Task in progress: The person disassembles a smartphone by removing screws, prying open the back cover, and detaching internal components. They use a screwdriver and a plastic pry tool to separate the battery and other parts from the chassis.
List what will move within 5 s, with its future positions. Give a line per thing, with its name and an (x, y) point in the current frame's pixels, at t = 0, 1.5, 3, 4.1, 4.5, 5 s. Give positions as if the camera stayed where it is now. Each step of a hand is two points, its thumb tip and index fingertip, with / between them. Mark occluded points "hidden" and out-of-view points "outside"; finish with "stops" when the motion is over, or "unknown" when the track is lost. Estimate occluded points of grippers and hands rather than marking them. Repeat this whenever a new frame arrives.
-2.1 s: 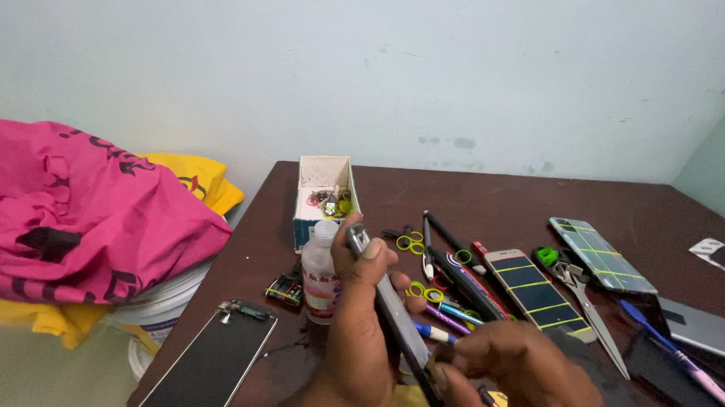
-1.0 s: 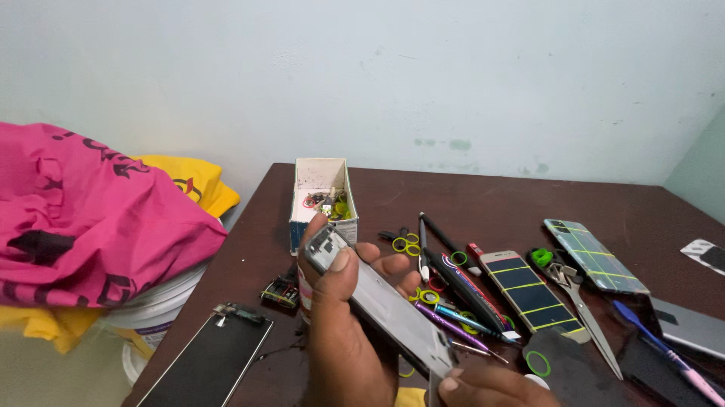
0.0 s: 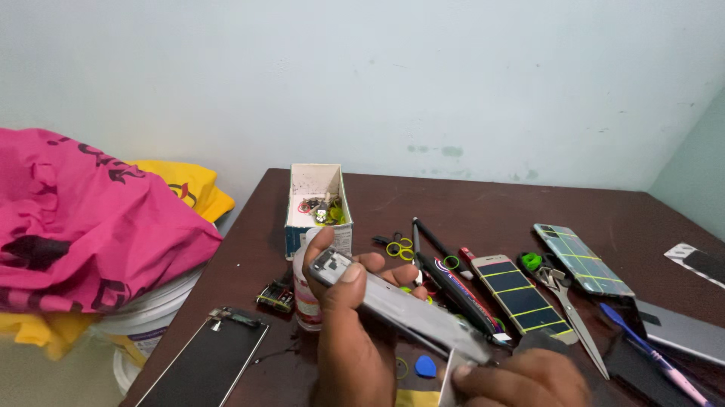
smartphone chassis with exposed silver plate: (401, 308) (454, 330) (410, 275) (407, 273) (408, 276) (405, 291)
thin metal pry blade: (451, 379) (497, 269) (467, 306) (464, 312) stops
left hand: (348, 267)/(329, 230) (454, 350)/(444, 298) (429, 310)/(401, 252) (366, 261)/(399, 250) (357, 263)/(387, 248) (348, 249)/(409, 244)
right hand: (460, 399)/(467, 396) (511, 280)/(486, 293) (468, 314)/(469, 315) (473, 312)/(466, 311) (471, 314)/(464, 312) (465, 323)/(465, 322)

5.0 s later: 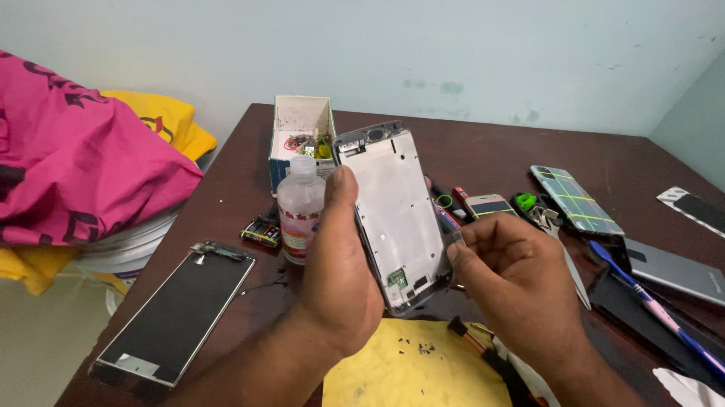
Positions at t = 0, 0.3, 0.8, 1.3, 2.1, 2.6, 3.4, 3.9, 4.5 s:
smartphone chassis with exposed silver plate: (394, 217) (371, 226) (365, 220) (372, 217) (375, 218) (372, 220) (360, 214) (366, 221) (370, 224)
thin metal pry blade: (453, 243) (443, 250) (438, 252) (436, 255) (441, 252) (440, 255) (471, 298) (489, 324) (489, 324)
black and orange screwdriver: (493, 360) (493, 360) (493, 360) (493, 360) (493, 360) (493, 360) (493, 360) (508, 349) (497, 274)
left hand: (333, 169)/(401, 168) (297, 164)/(389, 161) (291, 163)/(383, 154) (302, 161)/(397, 161) (299, 153)/(406, 165) (281, 147)/(415, 167) (279, 136)/(396, 155) (290, 142)/(399, 166) (292, 147)/(399, 166)
right hand: (454, 253)/(454, 253) (445, 259)/(447, 262) (438, 265)/(437, 258) (442, 265)/(434, 265) (442, 258)/(438, 274) (440, 259)/(435, 277) (490, 320)/(479, 310) (481, 304)/(486, 298) (525, 220)/(502, 204)

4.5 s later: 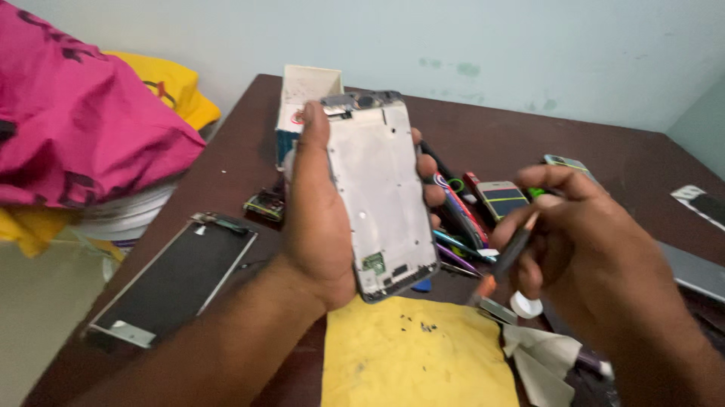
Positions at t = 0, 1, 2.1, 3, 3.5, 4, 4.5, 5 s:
smartphone chassis with exposed silver plate: (378, 194) (378, 194) (379, 197) (374, 191) (367, 184) (364, 186) stops
black and orange screwdriver: (510, 253) (472, 346) stops
purple and white screwdriver: (589, 363) hidden (509, 280) (465, 260) (483, 258) (479, 282) (478, 281) (468, 277)
left hand: (301, 105)/(413, 135) (306, 107)/(417, 143) (302, 100)/(418, 136) (293, 96)/(412, 131) (288, 90)/(402, 122) (296, 99)/(398, 129) (298, 99)/(398, 129) (312, 111)/(396, 137)
right hand: (537, 203)/(514, 185) (515, 334)/(509, 311) (536, 234)/(552, 236) (447, 287)/(451, 258) (482, 264)/(474, 242) (464, 303)/(464, 282) (460, 303)/(459, 283) (464, 305)/(453, 282)

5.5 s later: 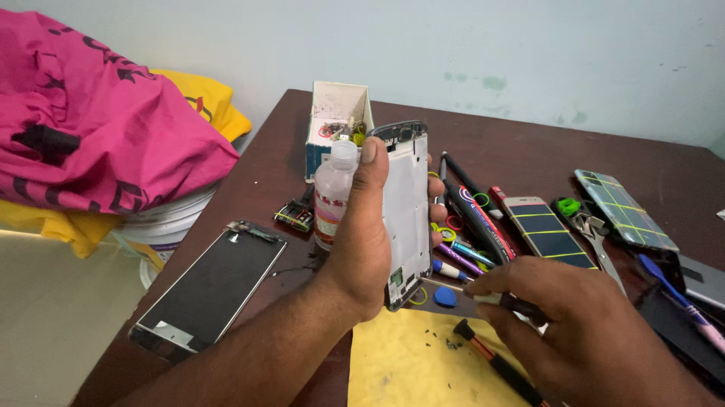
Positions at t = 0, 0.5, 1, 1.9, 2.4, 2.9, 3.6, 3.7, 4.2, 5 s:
smartphone chassis with exposed silver plate: (404, 214) (410, 212) (404, 227) (407, 234) (404, 231) (405, 231) (405, 232) (407, 232) (410, 232) (459, 273)
purple and white screwdriver: (506, 301) (504, 300) (507, 290) (513, 290) (509, 290) (511, 291) (511, 288) (513, 290) (582, 285) (605, 316)
left hand: (365, 144)/(429, 164) (371, 149)/(432, 167) (358, 153)/(427, 177) (359, 151)/(432, 186) (360, 149)/(430, 184) (357, 151)/(430, 183) (356, 149)/(429, 185) (358, 149)/(430, 183) (372, 150)/(435, 182) (460, 218)/(451, 219)
right hand: (483, 323)/(474, 303) (482, 304)/(474, 294) (523, 293)/(521, 277) (540, 290)/(520, 267) (530, 286)/(520, 274) (526, 301)/(518, 274) (533, 308)/(522, 266) (525, 302)/(517, 269) (579, 271)/(576, 217) (594, 250)/(575, 247)

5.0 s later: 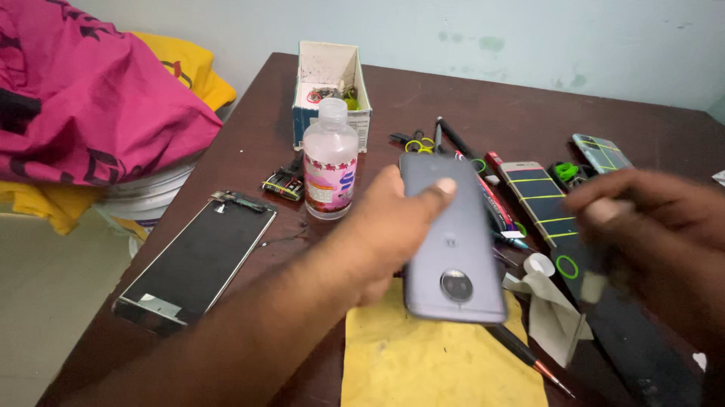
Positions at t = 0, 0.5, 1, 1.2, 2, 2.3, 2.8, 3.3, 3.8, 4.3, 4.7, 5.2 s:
smartphone chassis with exposed silver plate: (451, 237) (435, 210) (390, 192) (388, 184) (395, 185) (397, 189) (394, 190) (396, 191) (394, 191) (397, 199) (401, 201) (412, 209)
purple and white screwdriver: (596, 277) (621, 315) hidden hidden hidden hidden hidden (552, 312) (552, 312) (552, 312) (547, 320) (542, 320)
crumpled white tissue: (552, 315) (552, 315) (552, 315) (552, 315) (552, 315) (552, 315) (552, 315) (552, 315) (552, 315) (594, 270) (585, 282) (575, 279)
left hand: (453, 180)/(444, 183) (406, 153)/(439, 177) (360, 91)/(467, 124) (346, 82)/(459, 113) (355, 76)/(469, 114) (359, 81)/(473, 115) (356, 83)/(467, 122) (357, 81)/(478, 115) (356, 84)/(473, 116) (363, 92)/(474, 128) (372, 97)/(476, 133) (391, 101)/(489, 140)
right hand: (588, 212)/(569, 210) (552, 221)/(545, 224) (459, 298)/(465, 269) (464, 311)/(460, 283) (436, 321)/(423, 293) (407, 332)/(401, 317) (403, 334)/(402, 312) (536, 233)/(530, 226) (562, 271)/(549, 258) (550, 298)/(534, 281) (546, 310)/(507, 275) (565, 311)/(533, 273)

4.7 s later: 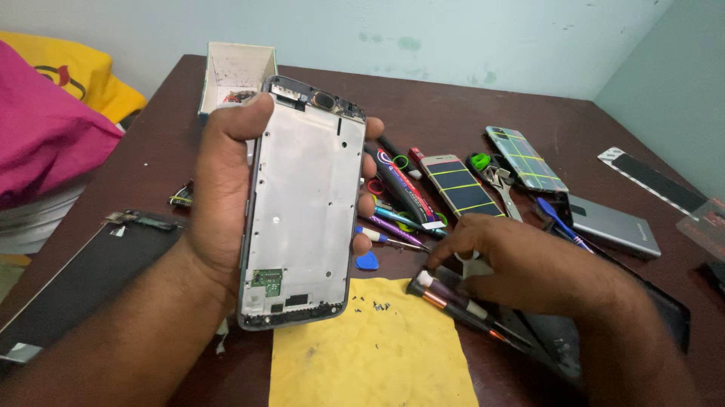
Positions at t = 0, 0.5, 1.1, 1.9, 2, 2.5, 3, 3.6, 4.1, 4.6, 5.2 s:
smartphone chassis with exposed silver plate: (302, 205) (312, 212) (316, 215) (315, 219) (315, 218) (318, 214) (317, 214) (322, 207) (293, 174) (309, 186) (311, 196)
thin metal pry blade: hidden (457, 276) (457, 276) hidden hidden hidden (439, 249) (446, 202) (417, 208) (403, 205) (396, 210)
crumpled white tissue: (476, 268) (477, 265) (479, 266) (488, 281) (488, 281) hidden hidden hidden hidden hidden hidden
left hand: (252, 97)/(374, 130) (271, 101)/(387, 137) (280, 110)/(388, 143) (281, 112)/(387, 149) (280, 112)/(387, 147) (269, 103)/(388, 130) (275, 101)/(390, 130) (242, 96)/(376, 101) (179, 59)/(329, 45) (156, 55)/(327, 57) (203, 95)/(320, 83)
right hand: (463, 295)/(429, 265) (478, 293)/(452, 261) (471, 296)/(456, 261) (468, 253)/(470, 239) (472, 242)/(472, 230) (423, 319)/(414, 239) (441, 292)/(427, 229) (449, 212)/(455, 196) (435, 225)/(434, 204) (410, 221)/(414, 208) (402, 228)/(411, 226)

